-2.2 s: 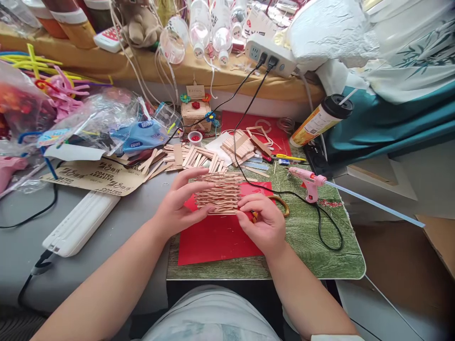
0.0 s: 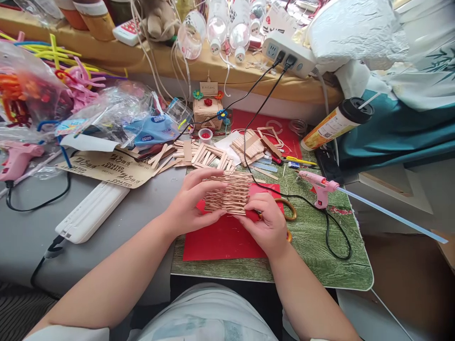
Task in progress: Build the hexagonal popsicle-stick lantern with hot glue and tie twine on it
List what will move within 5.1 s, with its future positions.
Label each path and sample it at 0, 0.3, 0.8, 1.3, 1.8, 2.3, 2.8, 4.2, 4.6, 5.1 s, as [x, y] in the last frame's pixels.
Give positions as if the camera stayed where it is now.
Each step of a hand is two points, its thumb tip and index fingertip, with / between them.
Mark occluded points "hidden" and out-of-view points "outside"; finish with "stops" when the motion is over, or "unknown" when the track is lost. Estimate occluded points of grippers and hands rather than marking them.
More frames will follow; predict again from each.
pink hot glue gun with long glue stick: [320, 186] [320, 186] [320, 186] [320, 186] [320, 186] [320, 186] hidden [284, 215] stops
right hand: [237, 214]/[244, 210] [238, 213]/[243, 210] [238, 213]/[245, 209] [237, 215]/[245, 209] [241, 223]/[250, 219] [327, 203]/[342, 194] unknown

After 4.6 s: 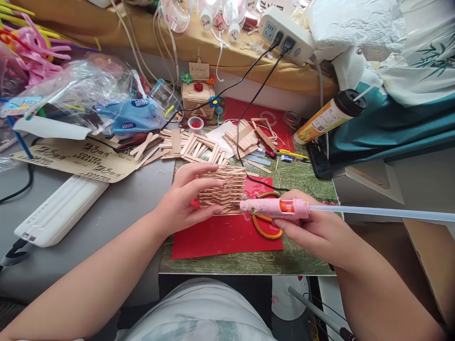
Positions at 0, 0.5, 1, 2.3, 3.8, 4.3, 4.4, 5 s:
pink hot glue gun with long glue stick: [278, 208] [279, 207] [279, 208] [278, 209] [352, 180] [313, 173] [312, 173] [310, 176]
left hand: [220, 207]/[223, 185] [220, 208]/[224, 185] [220, 207]/[223, 184] [220, 207]/[223, 184] [219, 208]/[220, 179] [217, 206]/[217, 175] stops
right hand: [275, 223]/[261, 215] [278, 221]/[262, 211] [277, 221]/[257, 207] [276, 221]/[262, 216] [337, 184]/[334, 167] [304, 175]/[303, 174] [302, 176]/[303, 175] [315, 190]/[326, 185]

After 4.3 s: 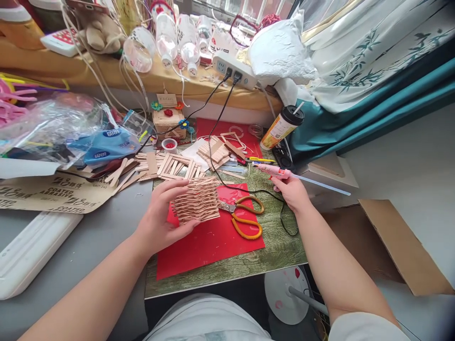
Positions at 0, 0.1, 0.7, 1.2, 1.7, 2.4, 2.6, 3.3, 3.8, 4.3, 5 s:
left hand: [195, 217]/[188, 190] [195, 218]/[188, 189] [195, 217]/[188, 188] [196, 217]/[189, 189] [192, 214]/[193, 215] [192, 213]/[193, 213] stops
right hand: [270, 177]/[271, 176] [269, 179]/[271, 177] [282, 188]/[290, 183] [214, 223]/[214, 209] [215, 216]/[213, 206] [214, 217]/[213, 210] [215, 217]/[213, 210] [214, 218]/[215, 207] [216, 217]/[218, 208] [215, 218]/[217, 210] [218, 214]/[218, 209]

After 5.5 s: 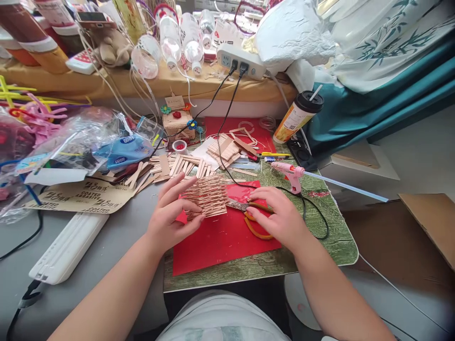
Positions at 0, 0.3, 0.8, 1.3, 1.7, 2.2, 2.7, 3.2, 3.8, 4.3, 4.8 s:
popsicle-stick lantern: [205, 197] [202, 198] [206, 203] [207, 205] [205, 202] [207, 204] [209, 206] stops
orange-handled scissors: [252, 212] [252, 212] [251, 211] [262, 213] [283, 221] [282, 229] [280, 227] [280, 228] [277, 232] stops
left hand: [199, 211]/[197, 213] [199, 212]/[198, 214] [203, 219]/[203, 220] [205, 220]/[203, 222] [201, 217]/[202, 218] [204, 221]/[203, 222] [206, 224]/[205, 225] [208, 224]/[207, 225] [210, 227]/[210, 228] stops
right hand: [250, 208]/[248, 201] [257, 217]/[254, 207] [265, 222]/[256, 207] [273, 227]/[274, 219] [273, 232]/[279, 223] [274, 248]/[281, 231] [275, 247]/[284, 234] [277, 249]/[296, 237] [273, 243]/[304, 245] [281, 260]/[308, 255] [286, 278]/[302, 260]

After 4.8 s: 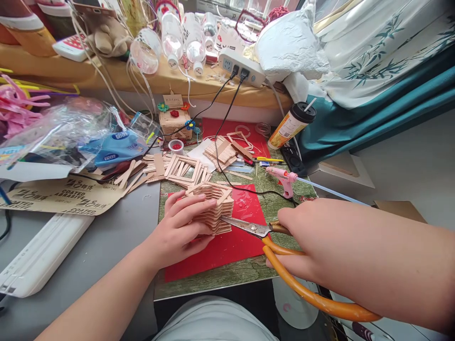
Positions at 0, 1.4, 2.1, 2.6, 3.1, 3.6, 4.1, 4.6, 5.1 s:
orange-handled scissors: [277, 239] hidden [291, 231] [276, 238] [287, 232] [283, 233] [282, 235] [283, 238] [286, 239]
left hand: [209, 231]/[211, 234] [208, 228]/[207, 232] [200, 222]/[201, 223] [202, 223]/[202, 224] [203, 225]/[202, 227] [205, 228]/[204, 230] [206, 229]/[206, 231] stops

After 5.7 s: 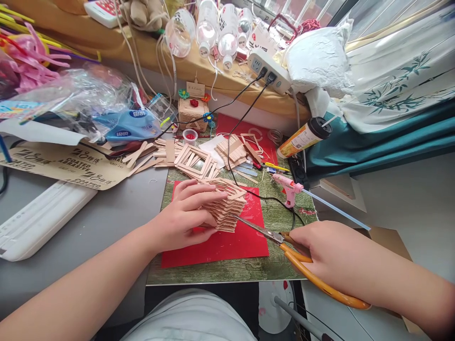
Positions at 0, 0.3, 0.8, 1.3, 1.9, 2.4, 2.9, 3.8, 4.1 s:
orange-handled scissors: [289, 245] [290, 246] [295, 250] [292, 241] [286, 237] [285, 233] [285, 233] [287, 240] [287, 240]
right hand: [290, 252]/[313, 262] [291, 256]/[316, 266] [291, 268]/[315, 265] [279, 255]/[305, 253] [274, 252]/[303, 248] [274, 251]/[302, 242] [275, 249]/[301, 243] [275, 255]/[304, 252] [275, 252]/[306, 252]

